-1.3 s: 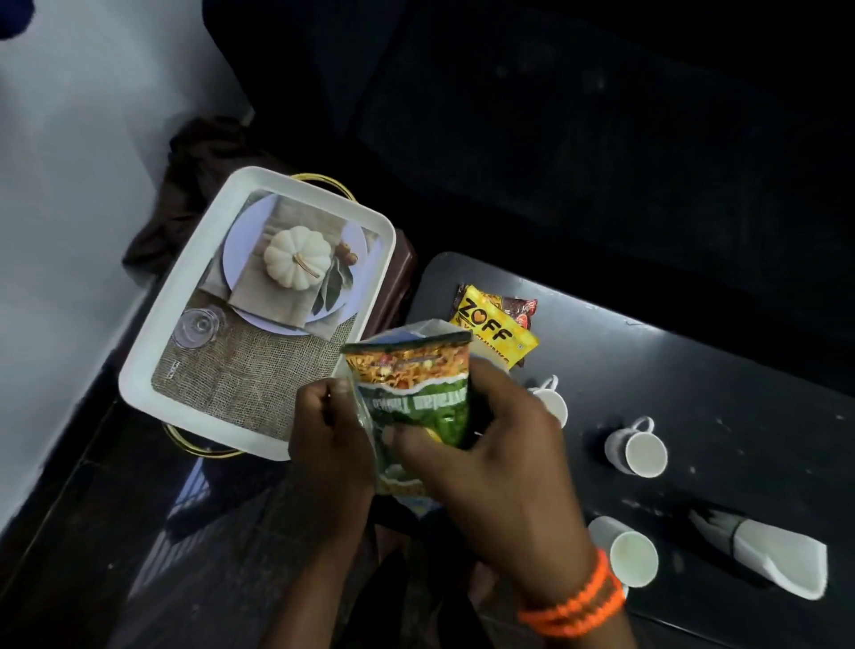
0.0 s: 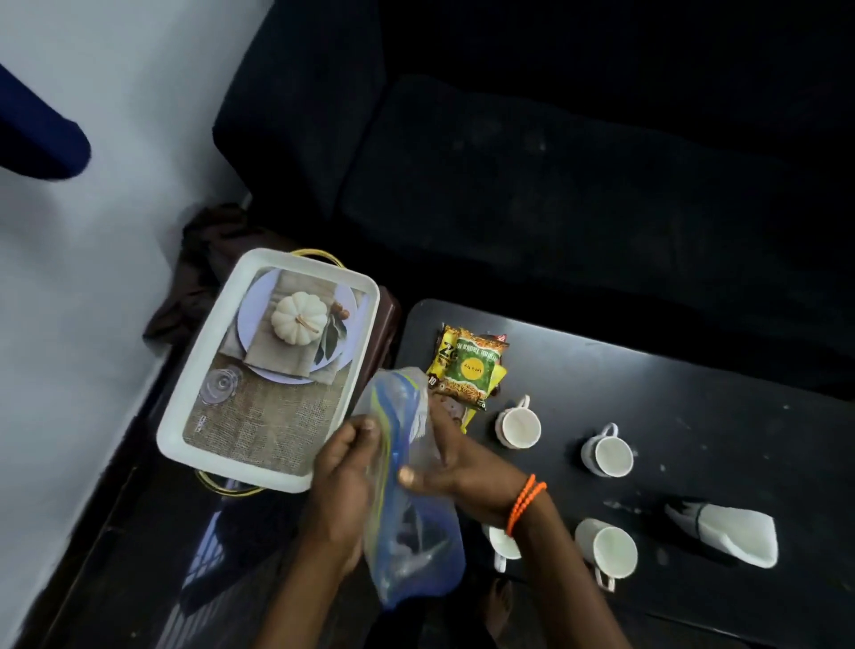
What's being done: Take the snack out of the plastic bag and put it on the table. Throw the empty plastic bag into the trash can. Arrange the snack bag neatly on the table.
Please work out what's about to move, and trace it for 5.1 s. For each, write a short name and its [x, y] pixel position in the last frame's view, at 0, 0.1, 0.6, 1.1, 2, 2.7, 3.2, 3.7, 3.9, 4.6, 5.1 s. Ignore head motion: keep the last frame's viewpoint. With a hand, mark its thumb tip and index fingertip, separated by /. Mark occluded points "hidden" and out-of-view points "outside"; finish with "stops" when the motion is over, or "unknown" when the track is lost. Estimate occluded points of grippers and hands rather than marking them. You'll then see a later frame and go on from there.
green snack packet: [469, 367] [469, 367] [469, 367] [469, 367] [469, 367] [469, 367] [469, 367] [480, 365] [474, 366] [572, 364] [573, 366]
clear plastic zip bag with blue strip: [407, 488] [412, 466] [524, 381] [755, 445] outside outside hidden hidden hidden hidden hidden
left hand: [378, 427]/[393, 427] [401, 426]/[422, 414] [639, 393]/[581, 308] outside outside outside outside [428, 368]/[422, 363] [457, 365]/[451, 361] [566, 359]/[554, 358] [568, 371]/[567, 343]
right hand: [396, 479]/[408, 394] [396, 474]/[403, 399] [556, 378]/[547, 386] outside outside outside outside [485, 383]/[499, 364] [469, 378]/[494, 361] [570, 378]/[592, 361] [574, 378]/[588, 357]

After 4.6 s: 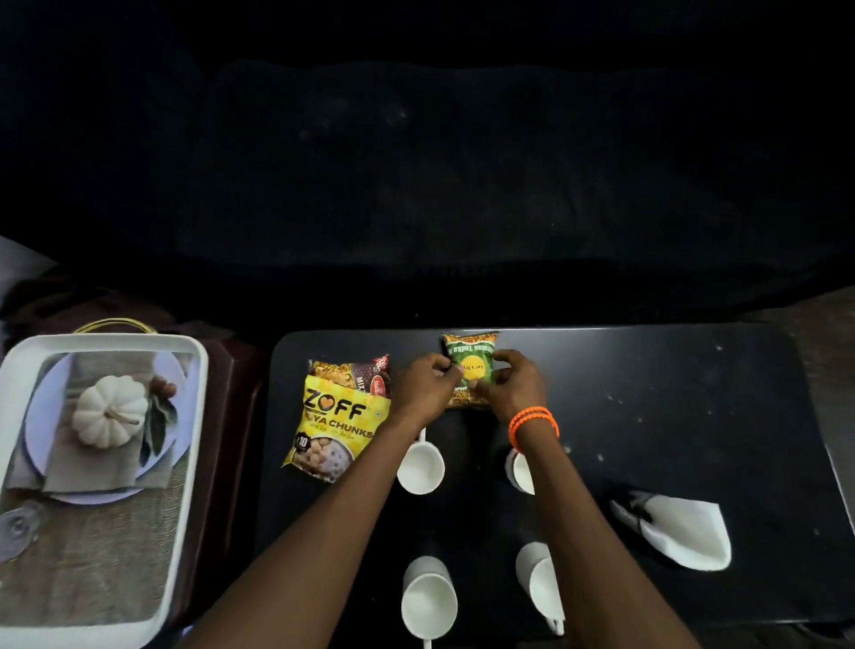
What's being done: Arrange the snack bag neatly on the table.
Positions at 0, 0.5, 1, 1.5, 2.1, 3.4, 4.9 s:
yellow Zoff soya chunks packet: [337, 428] [337, 428] [332, 434] [370, 380] [562, 366] [572, 374] [565, 379]
brown mixture snack packet: [351, 377] [351, 377] [351, 377] [351, 377] [351, 377] [357, 401] [371, 384]
left hand: [459, 365]/[450, 364] [467, 377]/[460, 343] [314, 407]/[290, 407] [336, 363]/[339, 388] [549, 366]/[528, 332] [344, 427]/[359, 363] [380, 402]/[371, 348]
right hand: [469, 386]/[493, 356] [475, 384]/[488, 354] [366, 420]/[371, 385] [374, 397]/[393, 365] [574, 380]/[604, 356] [394, 375]/[394, 366] [537, 400]/[553, 370]

